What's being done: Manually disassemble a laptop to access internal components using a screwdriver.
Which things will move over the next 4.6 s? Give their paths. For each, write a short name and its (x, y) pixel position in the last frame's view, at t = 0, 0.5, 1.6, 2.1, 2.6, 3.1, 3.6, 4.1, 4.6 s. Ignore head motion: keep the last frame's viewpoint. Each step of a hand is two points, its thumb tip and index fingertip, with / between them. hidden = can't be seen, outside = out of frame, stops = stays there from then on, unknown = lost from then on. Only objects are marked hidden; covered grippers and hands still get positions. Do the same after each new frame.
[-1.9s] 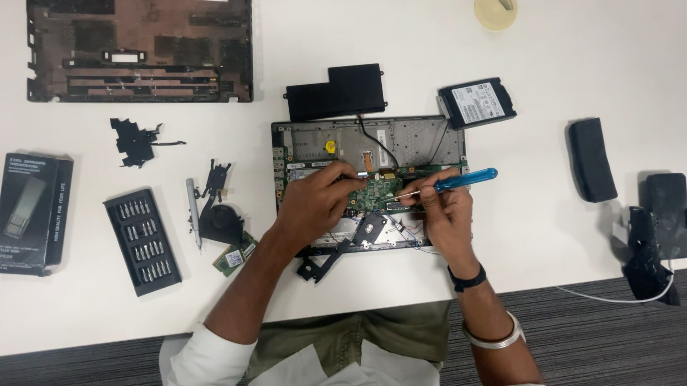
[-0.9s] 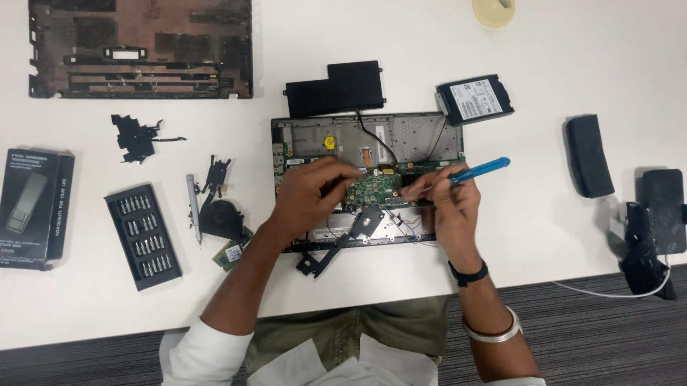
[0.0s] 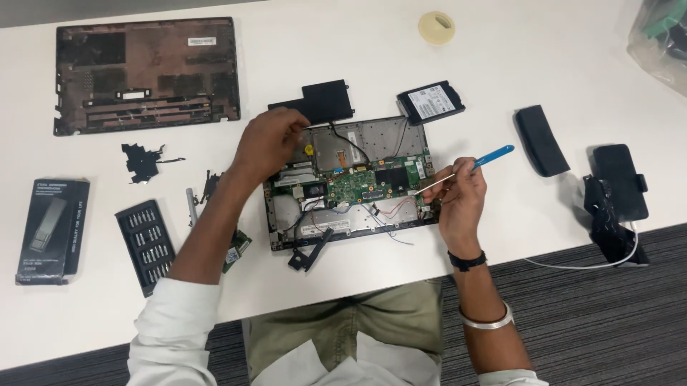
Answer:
blue-handled screwdriver: (466, 168) (465, 168) (456, 171) (358, 219) (336, 277) (340, 265) (388, 184) (401, 172) (416, 170)
short black speaker module: (286, 178) (270, 158) stops
long black speaker module: (309, 254) (308, 254) (243, 165) (249, 162) stops
thin blue and grey antenna wires: (383, 227) (383, 227) (383, 227) (352, 240) (320, 253) (329, 253) (352, 248) (357, 242) (355, 238)
left hand: (295, 138)/(304, 126) (314, 210)/(306, 208) (285, 167)/(305, 149) (316, 209)/(325, 203) (333, 211)/(330, 194) (340, 203)/(337, 200) (332, 207)/(340, 201) (345, 198)/(342, 179) (338, 199)/(342, 195)
right hand: (470, 160)/(453, 173) (471, 160)/(451, 174) (457, 163)/(435, 183) (364, 220)/(358, 203) (348, 271)/(342, 269) (338, 280)/(357, 266) (381, 194)/(369, 210) (395, 183)/(376, 199) (416, 179)/(391, 190)

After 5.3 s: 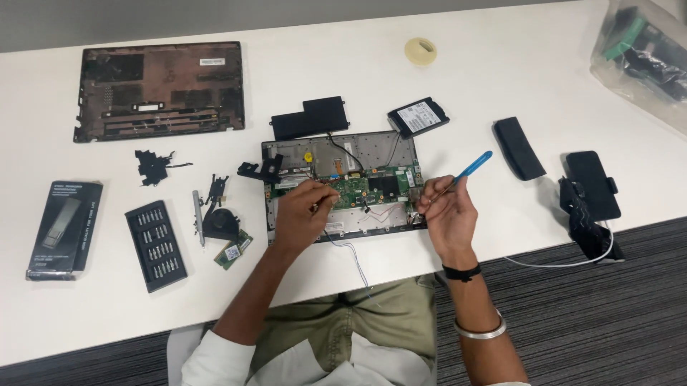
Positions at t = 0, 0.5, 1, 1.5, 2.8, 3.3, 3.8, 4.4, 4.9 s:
blue-handled screwdriver: (462, 177) (446, 181) (436, 187) (354, 219) (325, 307) (335, 299) (334, 289) (331, 281) (330, 282)
thin blue and grey antenna wires: (353, 253) (342, 257) hidden hidden (318, 275) (319, 270) (313, 268) (326, 262) (327, 264)
black cable with connector: hidden (299, 221) (255, 228) (292, 224) hidden hidden hidden hidden hidden
left hand: (336, 197)/(337, 192) (316, 194)/(317, 190) (214, 237)/(212, 230) (280, 224)/(282, 217) (339, 215)/(340, 210) (328, 215)/(329, 210) (303, 207)/(307, 211) (341, 217)/(338, 211) (330, 221)/(338, 213)
right hand: (467, 177)/(442, 192) (450, 185)/(427, 197) (433, 191)/(416, 204) (352, 226)/(353, 203) (328, 313)/(332, 302) (336, 319)/(336, 292) (333, 293)/(336, 273) (329, 292)/(342, 278) (328, 293)/(345, 280)

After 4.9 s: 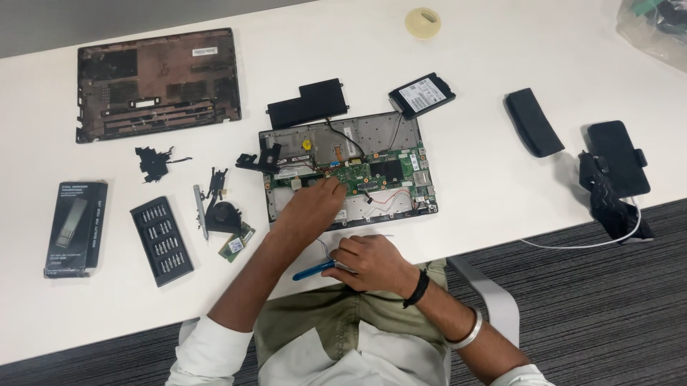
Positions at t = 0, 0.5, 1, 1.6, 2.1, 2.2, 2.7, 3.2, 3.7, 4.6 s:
blue-handled screwdriver: (328, 265) (328, 266) (328, 266) (327, 265) (340, 253) (359, 228) (431, 185) (346, 194) (339, 196) (356, 177)
thin blue and grey antenna wires: (324, 247) (322, 247) (322, 247) (324, 250) (321, 237) (315, 227) (301, 246) (313, 240) (328, 239) (337, 242)
black cable with connector: hidden hidden hidden hidden hidden hidden (324, 196) (321, 193) (317, 189) (311, 183)
left hand: (328, 203)/(336, 194) (334, 201)/(336, 196) (339, 198)/(338, 194) (336, 213)/(336, 209) (310, 187)/(315, 187) (312, 184)/(317, 186) (322, 191)/(329, 193) (322, 189)/(328, 198) (321, 200)/(331, 193) (325, 198)/(336, 207)
right hand: (326, 276)/(343, 263) (326, 276)/(339, 262) (326, 278)/(339, 263) (323, 278)/(338, 264) (327, 270)/(338, 235) (352, 232)/(362, 208) (387, 183)/(386, 179) (330, 202)/(332, 188) (331, 203)/(332, 185) (343, 193)/(344, 200)

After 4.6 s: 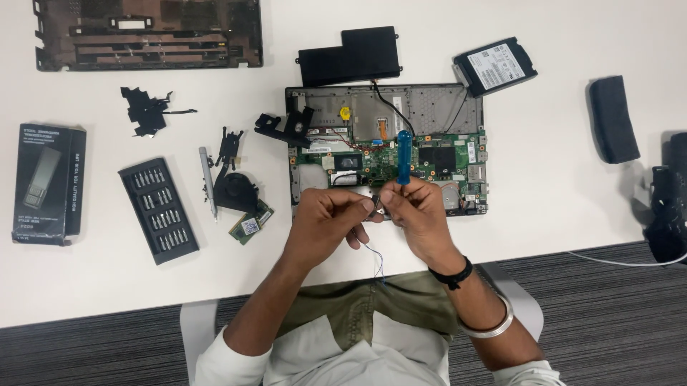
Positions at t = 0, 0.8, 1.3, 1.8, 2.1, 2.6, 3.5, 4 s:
blue-handled screwdriver: (404, 177) (412, 205) (384, 201) (387, 204) (416, 187) (414, 199) (384, 183) (378, 180)
thin blue and grey antenna wires: (376, 253) (379, 258) (383, 244) (385, 245) (389, 242) (392, 245) (405, 234) hidden
left hand: (368, 203)/(377, 211) (377, 228)/(384, 225) (363, 224)/(365, 216) (366, 229)/(367, 220) (369, 223)/(372, 213) (380, 221)/(381, 209) (358, 195)/(356, 186) (351, 195)/(351, 187)
right hand: (386, 194)/(385, 200) (387, 221)/(387, 217) (397, 200)/(379, 180) (399, 202)/(384, 185) (420, 192)/(410, 174) (399, 206)/(400, 193) (389, 187)/(390, 178) (391, 185)/(386, 176)

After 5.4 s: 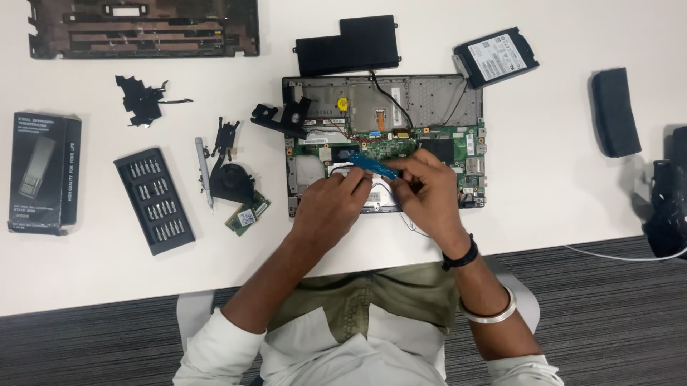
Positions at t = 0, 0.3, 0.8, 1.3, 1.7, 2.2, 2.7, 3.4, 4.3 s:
blue-handled screwdriver: (391, 173) (392, 174) (391, 176) (425, 142) (424, 144) (419, 146) (409, 161) (406, 158) (403, 156)
thin blue and grey antenna wires: (410, 223) (406, 222) (406, 228) (396, 209) stops
left hand: (354, 193)/(363, 175) (354, 192)/(362, 178) (360, 191)/(359, 185) (369, 172)/(363, 169) (366, 168)/(366, 166) (371, 164)/(370, 159) (373, 166)/(368, 159) (370, 170)/(368, 164) (367, 166)/(367, 160)
right hand: (396, 179)/(389, 164) (388, 183)/(390, 172) (390, 180)/(390, 166) (411, 161)/(406, 155) (410, 162)/(404, 157) (406, 160)/(399, 156) (400, 169)/(399, 168) (397, 171)/(397, 169) (394, 167)/(396, 166)

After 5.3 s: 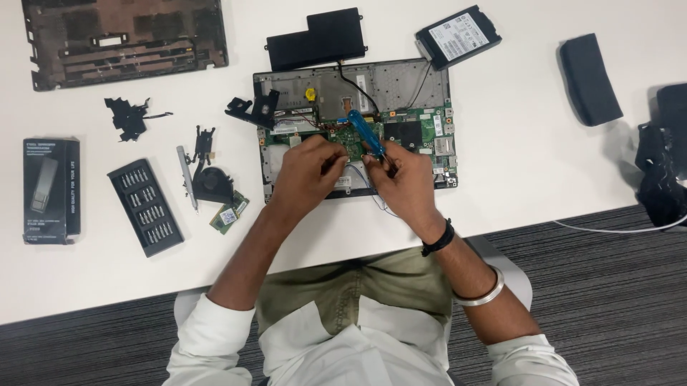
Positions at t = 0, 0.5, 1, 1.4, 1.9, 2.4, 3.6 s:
blue-handled screwdriver: (377, 147) (374, 147) (377, 145) (379, 148) (349, 176) (317, 274) (331, 267)
thin blue and grey antenna wires: (372, 195) (374, 197) (373, 192) (361, 182) (338, 207) (313, 235) hidden
black cable with connector: hidden hidden hidden (295, 169) (277, 181) (295, 175) hidden
left hand: (343, 161)/(343, 154) (343, 162)/(343, 158) (345, 160)/(344, 155) (259, 185)/(266, 185) (230, 183)/(235, 191) (299, 205)/(293, 193) (300, 193)/(293, 176)
right hand: (368, 159)/(370, 157) (367, 160)/(376, 167) (368, 158)/(369, 151) (372, 157)/(365, 151) (345, 186)/(354, 165) (324, 246)/(313, 239) (304, 251)/(285, 228)

